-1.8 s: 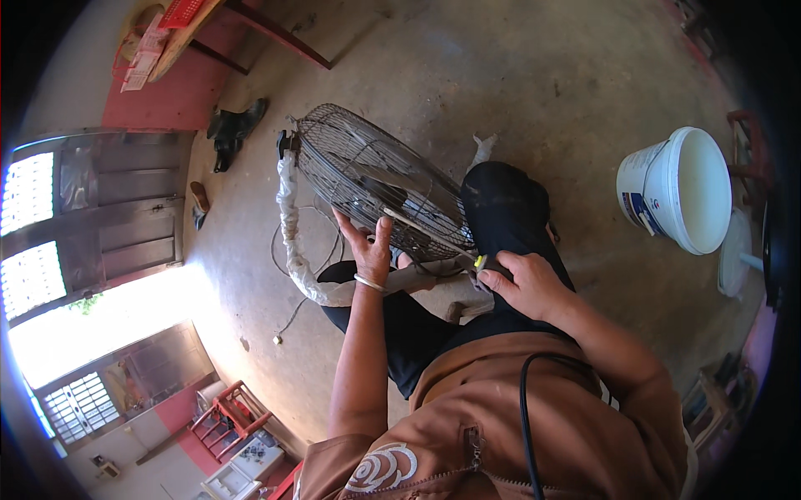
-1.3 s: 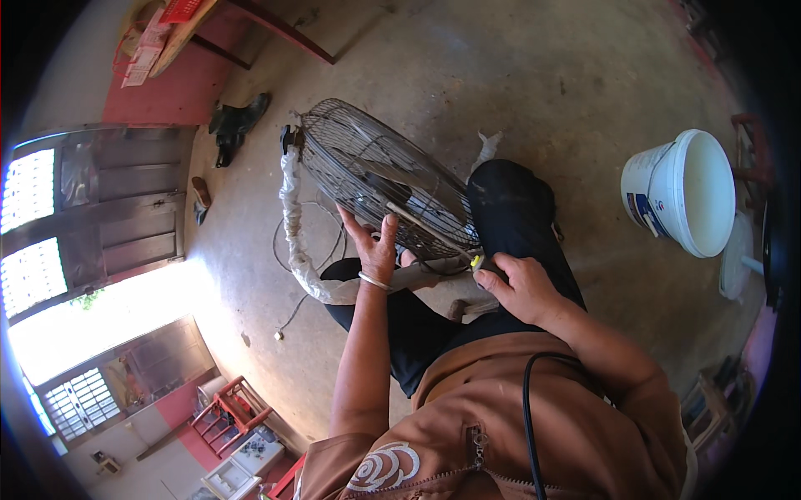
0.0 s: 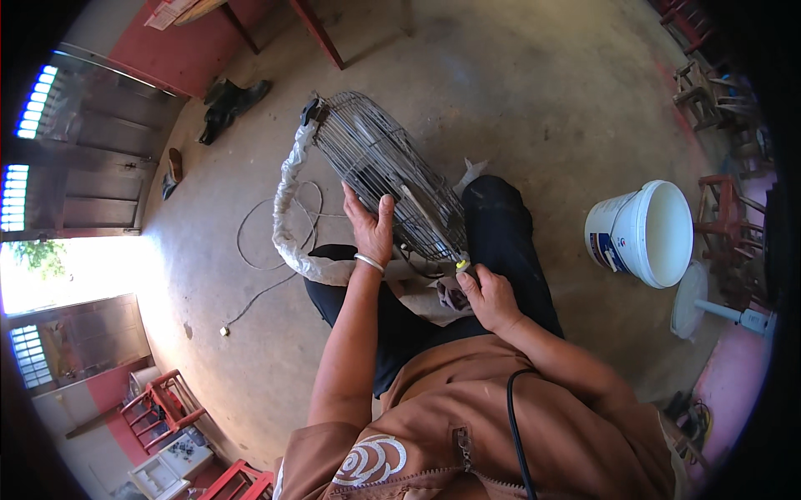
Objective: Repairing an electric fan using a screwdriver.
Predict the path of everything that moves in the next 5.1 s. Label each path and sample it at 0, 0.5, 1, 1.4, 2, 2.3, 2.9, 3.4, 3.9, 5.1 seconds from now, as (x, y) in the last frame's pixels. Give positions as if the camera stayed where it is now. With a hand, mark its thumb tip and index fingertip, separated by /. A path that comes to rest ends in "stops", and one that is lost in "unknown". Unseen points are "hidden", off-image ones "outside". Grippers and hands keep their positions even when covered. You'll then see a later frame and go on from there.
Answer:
long screwdriver with yellow and black handle: (452, 251) (453, 248) (450, 249) (433, 250) (439, 247) (448, 250) (454, 247) (461, 236) (441, 244) (460, 232)
right hand: (461, 275)/(470, 278) (463, 272)/(471, 280) (462, 271)/(464, 279) (439, 269)/(443, 279) (451, 265)/(454, 290) (462, 273)/(461, 291) (472, 260)/(478, 288) (475, 249)/(489, 281) (450, 260)/(458, 293) (471, 254)/(492, 268)

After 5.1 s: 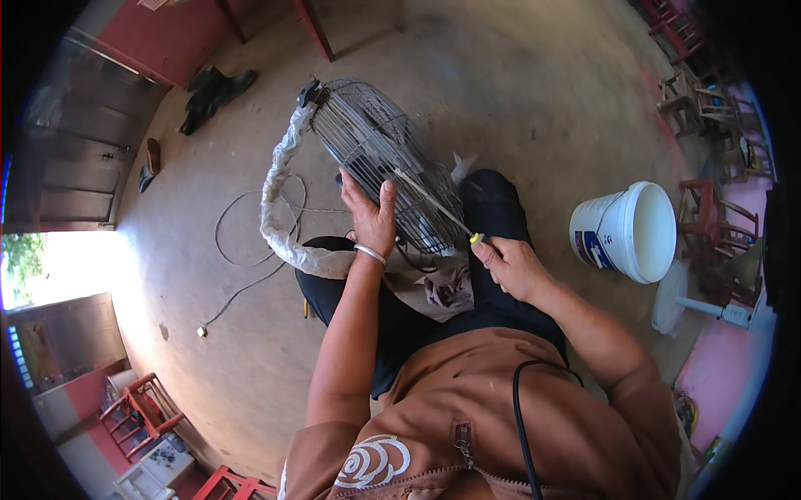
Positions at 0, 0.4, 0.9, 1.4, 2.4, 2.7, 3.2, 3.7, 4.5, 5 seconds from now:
metal wire-cage electric fan: (384, 167) (385, 167) (380, 171) (379, 167) (376, 167) (373, 166) (373, 166) (370, 164) (376, 155) (368, 157)
long screwdriver with yellow and black handle: (462, 225) (456, 233) (461, 222) (462, 215) (457, 213) (464, 208) (464, 189) (401, 155) (391, 172) (374, 178)
left hand: (391, 184)/(340, 169) (394, 183)/(341, 170) (403, 180)/(350, 165) (410, 175)/(357, 160) (405, 176)/(352, 163) (412, 182)/(347, 166) (429, 188)/(347, 166) (443, 207)/(355, 178) (415, 214)/(350, 192) (425, 229)/(348, 199)
right hand: (475, 246)/(492, 262) (464, 256)/(472, 274) (459, 247)/(466, 258) (455, 239)/(465, 246) (452, 232)/(458, 245) (466, 231)/(472, 242) (470, 212)/(477, 223) (419, 166)/(441, 142) (420, 177)/(427, 151) (406, 185)/(420, 159)

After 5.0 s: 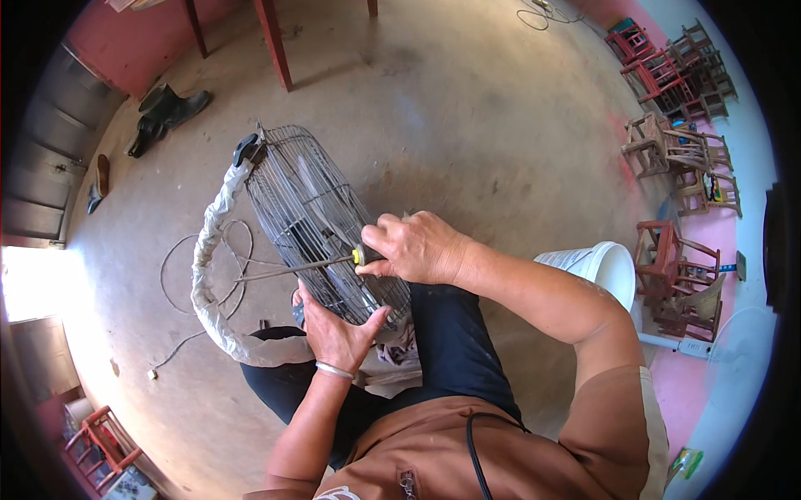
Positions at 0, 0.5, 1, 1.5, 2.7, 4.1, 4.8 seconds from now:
long screwdriver with yellow and black handle: (330, 261) (331, 254) (404, 212) (406, 324) (404, 325) (400, 315) (392, 319)
left hand: (384, 311)/(300, 277) (381, 305)/(303, 273) (380, 307)/(297, 279) (384, 303)/(302, 273) (377, 301)/(296, 274) (354, 294)/(299, 267) (355, 296)/(299, 269)
right hand: (366, 271)/(383, 240) (372, 259)/(389, 230) (409, 231)/(438, 216) (421, 339)/(422, 361) (420, 342)/(423, 363) (411, 338)/(421, 343) (400, 341)/(408, 344)

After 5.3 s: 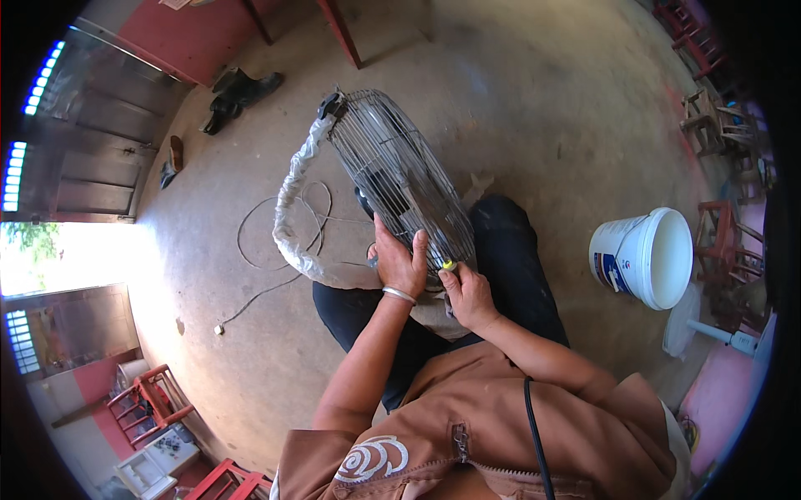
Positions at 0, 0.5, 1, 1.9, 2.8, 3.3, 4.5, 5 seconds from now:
long screwdriver with yellow and black handle: (442, 251) (452, 253) (467, 247) (483, 243) (484, 223) (489, 232) (489, 215) (492, 234)
right hand: (441, 272)/(450, 275) (454, 274)/(456, 287) (468, 277)/(474, 283) (482, 267)/(487, 276) (482, 247)/(492, 249) (492, 257)/(510, 271) (490, 238)/(503, 243) (491, 260)/(503, 266)

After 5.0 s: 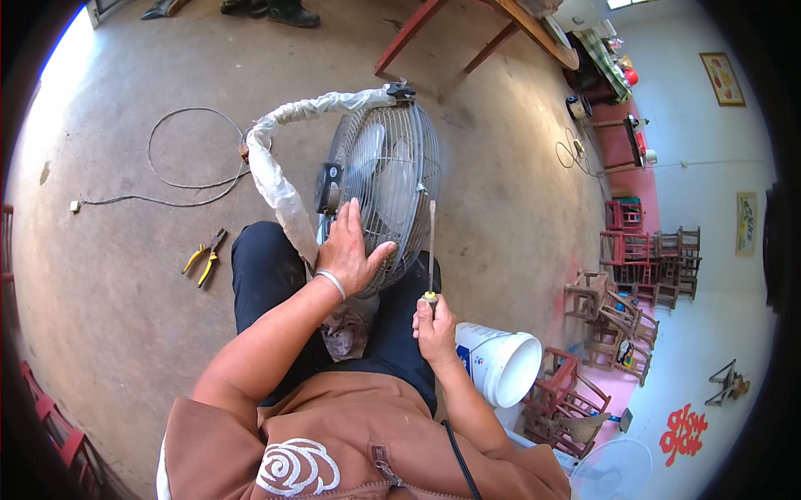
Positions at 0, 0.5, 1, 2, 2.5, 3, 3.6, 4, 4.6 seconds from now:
metal wire-cage electric fan: (384, 194) (384, 192) (384, 195) (382, 200) (377, 185) (349, 157) (352, 150) (352, 152) (362, 146)
long screwdriver with yellow and black handle: (431, 280) (424, 275) (468, 229) (455, 143) (422, 288) (408, 273) (416, 248) (405, 241) (399, 211)
left hand: (390, 244)/(350, 200) (394, 251)/(349, 199) (398, 269)/(348, 206) (390, 269)/(344, 204) (387, 222)/(337, 176) (353, 144)/(303, 145) (355, 130)/(299, 128) (358, 128)/(305, 139) (351, 124)/(306, 142)
right hand: (421, 300)/(421, 310) (415, 295)/(414, 304) (451, 249)/(439, 263) (426, 179)/(442, 183) (415, 305)/(410, 313) (404, 290)/(400, 299) (418, 266)/(420, 272) (410, 257)/(413, 261) (400, 222)/(407, 225)

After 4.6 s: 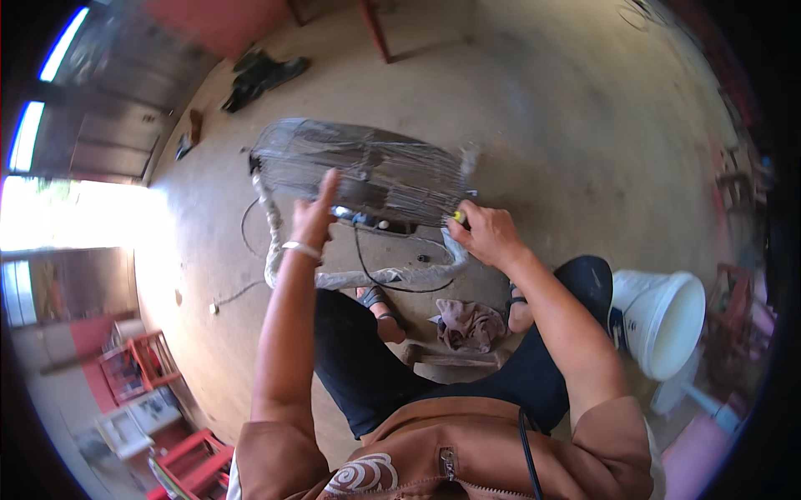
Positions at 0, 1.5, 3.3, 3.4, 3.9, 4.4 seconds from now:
metal wire-cage electric fan: (363, 175) (298, 185) (308, 238) (312, 238) (302, 237) (302, 238)
long screwdriver with yellow and black handle: (446, 210) (360, 190) (362, 277) (363, 281) (363, 272) (366, 268)
left hand: (331, 170)/(326, 197) (265, 190)/(263, 208) (339, 274)/(284, 264) (341, 273)/(287, 265) (338, 265)/(287, 262) (345, 272)/(286, 264)
right hand: (449, 224)/(465, 219) (365, 204)/(384, 186) (377, 295)/(394, 279) (378, 297)/(395, 281) (377, 294)/(391, 278) (379, 289)/(390, 272)

